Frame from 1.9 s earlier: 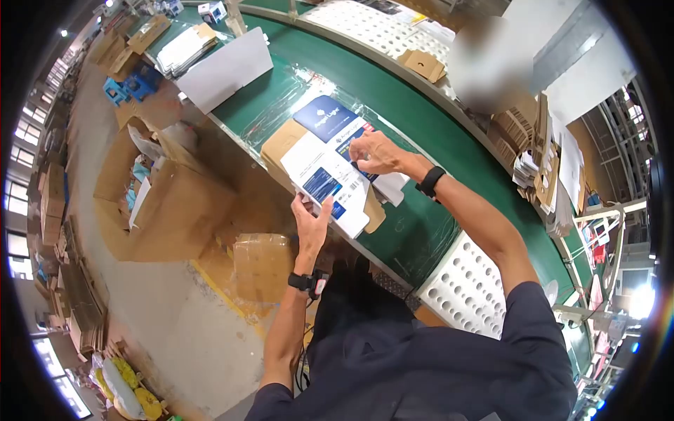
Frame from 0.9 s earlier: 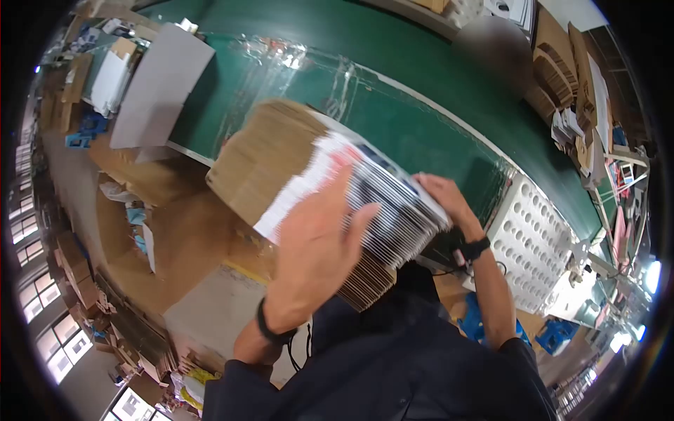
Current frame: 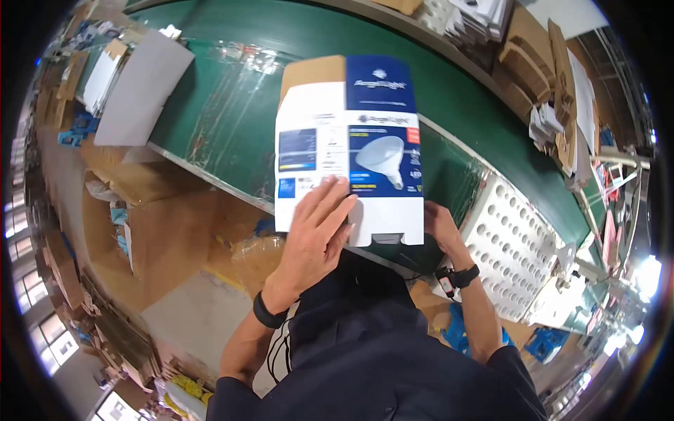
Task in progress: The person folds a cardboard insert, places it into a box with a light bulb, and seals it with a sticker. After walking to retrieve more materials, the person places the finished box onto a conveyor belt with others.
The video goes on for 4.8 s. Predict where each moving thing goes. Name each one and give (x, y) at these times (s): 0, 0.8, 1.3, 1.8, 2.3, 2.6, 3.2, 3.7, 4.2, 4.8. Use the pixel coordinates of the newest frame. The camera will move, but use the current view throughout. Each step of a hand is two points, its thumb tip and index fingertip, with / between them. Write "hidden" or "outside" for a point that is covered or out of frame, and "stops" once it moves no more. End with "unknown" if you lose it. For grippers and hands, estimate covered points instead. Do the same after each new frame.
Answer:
stack of flat blue and white bulb cartons: (349, 153) (368, 171) (374, 176) (375, 167) stops
thin clear plastic strap: (353, 174) (381, 191) (368, 189) (375, 177) (370, 171) (368, 173) (374, 173) (367, 175) (369, 176) (241, 194)
left hand: (342, 224)/(347, 193) (302, 162)/(291, 134) (306, 187)/(295, 163) (333, 180)/(350, 162) (340, 165)/(355, 159) (334, 164)/(348, 163) (347, 170)/(360, 163) (355, 188)/(356, 177) (357, 175)/(350, 178) (179, 158)/(188, 182)
right hand: (422, 202)/(415, 197) (416, 221)/(421, 210) (428, 227)/(432, 217) (394, 207)/(395, 185) (387, 191)/(388, 182) (388, 186)/(386, 184) (385, 184)/(384, 188) (377, 185)/(379, 189) (376, 188)/(372, 183) (452, 220)/(463, 206)

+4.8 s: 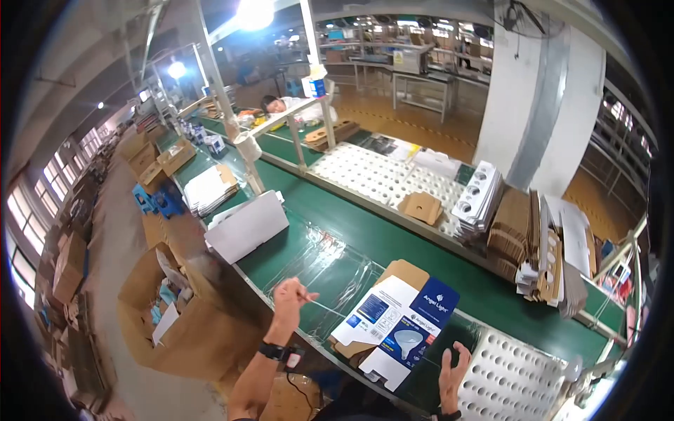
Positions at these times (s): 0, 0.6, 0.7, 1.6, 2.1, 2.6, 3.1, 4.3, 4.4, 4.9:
stack of flat blue and white bulb cartons: (398, 321) (398, 321) (398, 321) (398, 321) (398, 321) (398, 321) (398, 321) (382, 321) (367, 310) (316, 269)
thin clear plastic strap: (324, 307) outside outside (100, 355) hidden hidden hidden hidden hidden hidden
right hand: (444, 351)/(452, 342) (255, 412)/(244, 398) outside outside (237, 400)/(241, 402) outside (253, 407)/(253, 411) (368, 359)/(357, 352) (348, 347)/(340, 340) (326, 319)/(326, 320)

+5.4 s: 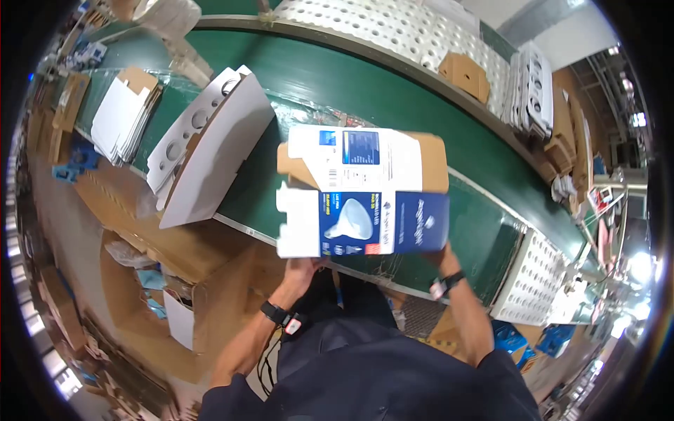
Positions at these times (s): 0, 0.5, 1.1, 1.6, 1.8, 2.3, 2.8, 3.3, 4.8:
stack of flat blue and white bulb cartons: (363, 193) (345, 193) (320, 190) (315, 178) stops
blue and white Angel Light bulb box: hidden hidden hidden (323, 184) (320, 211) (495, 294) (473, 281) (451, 252) (452, 248)
white LED light bulb: hidden hidden hidden hidden hidden (575, 272) (575, 272) (575, 272) (557, 284)
left hand: (307, 241)/(318, 237) (289, 200)/(313, 199) (290, 193)/(273, 170) (298, 191)/(258, 166) (330, 212)/(253, 158) (525, 299)/(559, 259) (490, 320)/(516, 284) (478, 275)/(494, 244) (470, 93)/(465, 76)
right hand: (421, 231)/(413, 227) (412, 187)/(392, 186) (353, 202)/(379, 181) (379, 211)/(394, 197) (393, 279)/(392, 258) (544, 308)/(538, 297) (509, 263)/(505, 257) (549, 240)/(546, 237) (569, 292)/(571, 286)

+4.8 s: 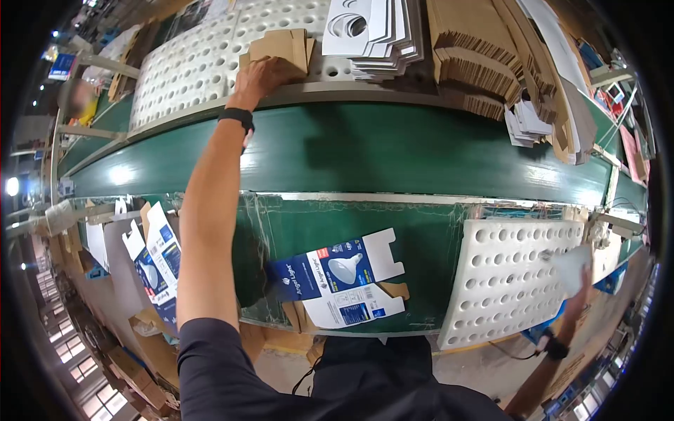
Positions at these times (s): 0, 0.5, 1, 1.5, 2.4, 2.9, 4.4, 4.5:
blue and white Angel Light bulb box: (339, 282) (339, 282) (339, 282) (339, 282) (339, 282) (346, 286) (366, 309) (368, 308)
white LED light bulb: (570, 267) (526, 281) (471, 297) (509, 361) (510, 323) (539, 291) (534, 294) (542, 289)
brown cardboard insert with a hole: (278, 51) (265, 42) (448, 290) (500, 380) (512, 332) (534, 296) (532, 299) (539, 295)
left hand: (289, 77)/(276, 60) (256, 61)/(260, 54) (390, 322)/(396, 307) (495, 381)/(510, 370) (467, 326)/(478, 312) (383, 283)/(376, 239) (370, 340)/(352, 317) (369, 342)/(351, 321)
right hand: (587, 283)/(592, 267) (545, 275)/(543, 260) (506, 318)/(519, 252) (525, 376)/(529, 331) (510, 328)/(513, 322) (536, 296)/(543, 290) (536, 299)/(539, 292) (543, 295)/(545, 287)

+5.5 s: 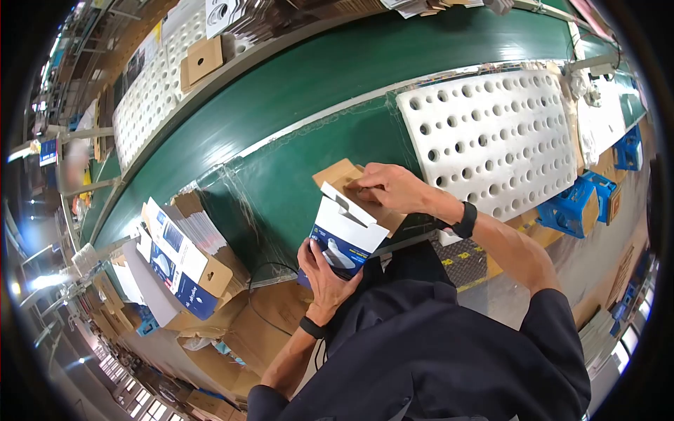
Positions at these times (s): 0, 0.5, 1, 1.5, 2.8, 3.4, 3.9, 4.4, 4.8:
blue and white Angel Light bulb box: (342, 239) (327, 239) (316, 243) (302, 225) (318, 208) (295, 229) (294, 224) (292, 230) (285, 239)
white LED light bulb: (400, 177) (340, 201) (331, 200) (326, 180) hidden hidden hidden hidden hidden
brown cardboard insert with a hole: (356, 192) (356, 184) (329, 200) (324, 181) hidden hidden hidden hidden hidden
left hand: (357, 267)/(310, 240) (348, 262)/(298, 244) (337, 259)/(284, 243) (329, 248)/(278, 232) (348, 234)/(286, 225) (282, 216)/(269, 206) (275, 203)/(266, 187) (274, 209)/(283, 211) (272, 222)/(277, 214)
right hand: (367, 192)/(352, 186) (356, 181)/(345, 176) (337, 200)/(323, 198) (330, 183)/(319, 180) (333, 188)/(320, 187) (312, 206)/(305, 204) (317, 125)/(323, 116) (303, 187)/(306, 179) (293, 211)/(288, 208)

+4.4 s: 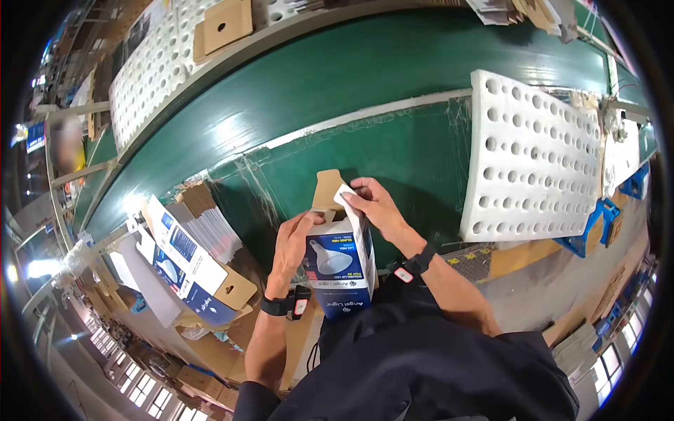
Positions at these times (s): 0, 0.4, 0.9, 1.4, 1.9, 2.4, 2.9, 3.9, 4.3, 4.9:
blue and white Angel Light bulb box: (339, 253) (337, 260) (332, 266) (330, 265) (338, 259) (335, 264) (333, 225) (338, 273) (337, 263) (341, 241)
left hand: (313, 220)/(321, 221) (307, 233)/(312, 223) (300, 247)/(306, 225) (307, 263)/(302, 232) (323, 274)/(314, 246) (279, 235)/(326, 227) (320, 245)/(324, 238) (342, 275)/(328, 269) (327, 257)/(337, 258) (349, 242)/(358, 235)
right hand: (347, 196)/(347, 184) (336, 226)/(328, 218) (326, 247)/(329, 213) (333, 260)/(327, 224) (340, 199)/(337, 198) (377, 276)/(370, 249) (342, 246)/(340, 232) (361, 279)/(353, 257) (348, 264)/(353, 245) (357, 258)/(360, 232)

